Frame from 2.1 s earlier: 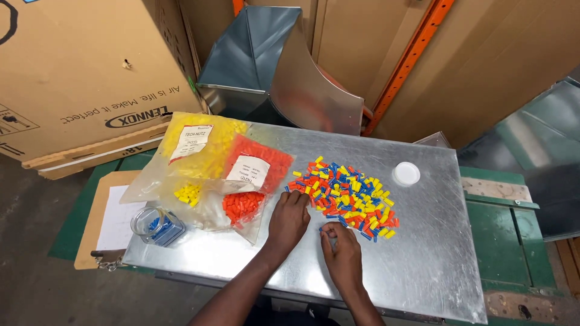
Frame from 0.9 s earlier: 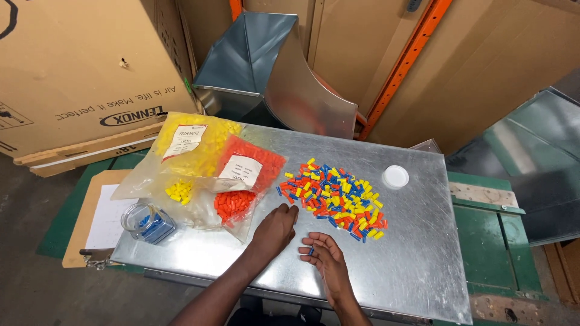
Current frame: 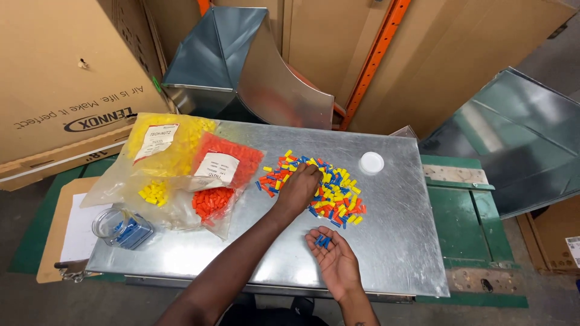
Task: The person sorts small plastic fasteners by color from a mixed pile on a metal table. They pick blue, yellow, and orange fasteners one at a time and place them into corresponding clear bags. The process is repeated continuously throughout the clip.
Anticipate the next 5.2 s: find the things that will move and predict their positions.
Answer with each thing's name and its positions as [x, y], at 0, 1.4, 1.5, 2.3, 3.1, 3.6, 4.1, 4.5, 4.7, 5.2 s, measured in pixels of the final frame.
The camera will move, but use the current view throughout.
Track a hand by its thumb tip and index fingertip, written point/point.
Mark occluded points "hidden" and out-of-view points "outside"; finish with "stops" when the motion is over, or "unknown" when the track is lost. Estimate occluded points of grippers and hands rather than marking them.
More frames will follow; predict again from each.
bunch of blue plastic fasteners: [323, 241] [332, 241] [333, 241] [324, 238] [254, 239] [151, 206] [111, 198] [112, 227] stops
left hand: [314, 183]/[321, 174] [321, 185]/[322, 171] [318, 185]/[319, 170] [319, 179]/[316, 175] [220, 236]/[228, 230] [88, 241]/[90, 232] [63, 233]/[63, 215] [69, 231]/[65, 216] [71, 232]/[65, 217] [191, 229]/[196, 218]
right hand: [333, 232]/[320, 228] [349, 233]/[333, 228] [348, 233]/[333, 228] [335, 230]/[322, 225] [256, 222]/[245, 224] [147, 186]/[131, 199] [97, 174]/[84, 195] [101, 174]/[84, 203] [96, 184]/[85, 203] [225, 237]/[222, 237]

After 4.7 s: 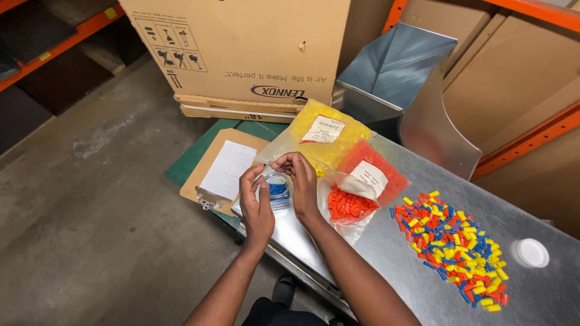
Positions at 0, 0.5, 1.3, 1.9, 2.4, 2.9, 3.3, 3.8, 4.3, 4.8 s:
bunch of yellow plastic fasteners: hidden hidden hidden hidden hidden [465, 259] [474, 307] outside outside outside
left hand: [262, 183]/[262, 169] [362, 234]/[368, 226] [414, 230]/[425, 223] [418, 229]/[426, 224] [424, 234]/[432, 225] [433, 245]/[443, 239] [499, 305]/[500, 298] [446, 256]/[461, 253] [442, 254]/[455, 253] [434, 255]/[451, 248]
right hand: [298, 155]/[277, 164] [370, 253]/[370, 252] [440, 265]/[440, 254] [439, 270]/[435, 254] [447, 272]/[443, 255] [463, 270]/[468, 256] [484, 306]/[472, 284] outside/[474, 308] [484, 325]/[472, 308] [475, 324]/[464, 308]

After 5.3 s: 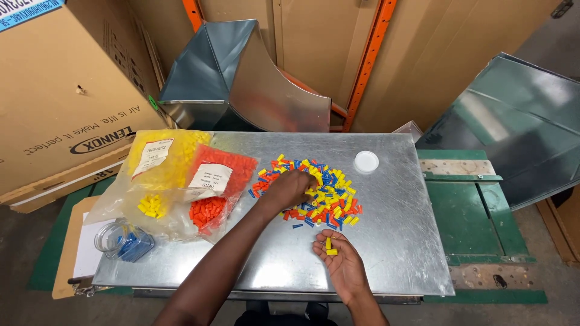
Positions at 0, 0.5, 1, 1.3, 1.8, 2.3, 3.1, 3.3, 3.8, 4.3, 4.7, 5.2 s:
bunch of yellow plastic fasteners: [330, 247] [333, 236] [332, 236] [336, 237] [337, 241] [334, 241] [303, 244] [272, 238] [202, 237] [157, 206] [153, 209] [153, 209]
left hand: [311, 202]/[312, 192] [332, 237]/[336, 217] [315, 211]/[319, 204] [327, 210]/[330, 196] [320, 209]/[326, 195] [317, 216]/[331, 195] [283, 236]/[294, 215] [238, 235]/[247, 218] [131, 217]/[130, 199] [94, 210]/[107, 196] [112, 211]/[123, 199] [236, 222]/[242, 212]
right hand: [333, 239]/[325, 232] [346, 226]/[331, 218] [342, 227]/[329, 220] [344, 227]/[332, 220] [345, 233]/[334, 226] [341, 232]/[330, 226] [301, 229]/[294, 223] [266, 225]/[258, 220] [183, 228]/[175, 228] [155, 180]/[135, 193] [145, 196]/[136, 199] [263, 240]/[264, 233]

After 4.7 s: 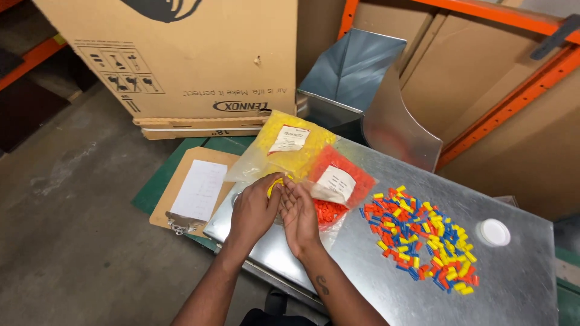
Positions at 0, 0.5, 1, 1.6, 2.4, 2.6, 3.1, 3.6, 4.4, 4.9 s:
bunch of orange plastic fasteners: hidden hidden hidden hidden [390, 258] [396, 257] [429, 273] [394, 280] [405, 287] [402, 284]
left hand: [276, 184]/[281, 175] [369, 240]/[376, 233] [375, 234]/[389, 226] [366, 234]/[373, 231] [357, 243]/[371, 231] [357, 242]/[367, 230] [357, 243]/[364, 226] [390, 268]/[392, 261] [371, 241]/[386, 235] [377, 241]/[387, 236]
right hand: [305, 182]/[286, 179] [380, 267]/[380, 260] [392, 266]/[398, 248] [388, 261]/[388, 251] [391, 267]/[387, 257] [395, 266]/[392, 257] [440, 270]/[433, 254] [407, 268]/[393, 258] [416, 278]/[402, 268] [411, 274]/[397, 264]

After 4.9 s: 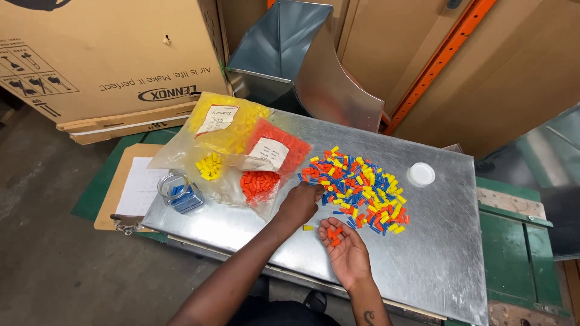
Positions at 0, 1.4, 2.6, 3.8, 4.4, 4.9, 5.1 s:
bunch of orange plastic fasteners: [334, 235] [249, 185] hidden hidden hidden hidden hidden
bunch of yellow plastic fasteners: hidden hidden [359, 248] [368, 258] [371, 247] [376, 253] [375, 253]
left hand: [313, 202]/[321, 196] [259, 213]/[261, 208] [332, 204]/[343, 192] [349, 211]/[356, 204] [372, 228]/[379, 219] [361, 216]/[368, 208] [376, 224]/[382, 215]
right hand: [342, 225]/[331, 219] [284, 180]/[273, 172] [368, 239]/[359, 230] [384, 247]/[371, 238] [390, 244]/[376, 232] [393, 249]/[381, 238] [393, 248]/[380, 235]

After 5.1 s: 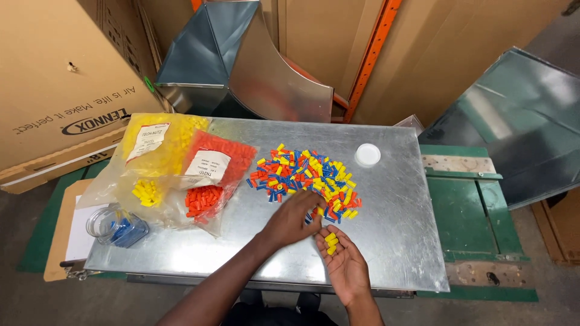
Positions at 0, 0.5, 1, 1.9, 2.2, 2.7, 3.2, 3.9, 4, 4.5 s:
bunch of yellow plastic fasteners: [332, 243] [338, 243] [299, 238] [153, 194] [146, 196] [146, 196] hidden hidden hidden hidden
bunch of blue plastic fasteners: hidden hidden hidden hidden hidden hidden [288, 212] [292, 218] [295, 218] [292, 239]
left hand: [320, 216]/[325, 206] [324, 219]/[328, 214] [272, 236]/[279, 228] [113, 239]/[115, 234] [128, 237]/[133, 232] [217, 233]/[220, 223] [272, 204]/[273, 190] [270, 209]/[271, 204] [266, 206]/[270, 199] [270, 214]/[276, 209]
right hand: [342, 236]/[331, 225] [344, 234]/[335, 226] [297, 226]/[288, 221] [138, 189]/[141, 182] [137, 189]/[142, 183] [240, 213]/[242, 215] [295, 227]/[297, 211] [289, 221]/[289, 216] [291, 221]/[291, 217] [298, 236]/[287, 231]

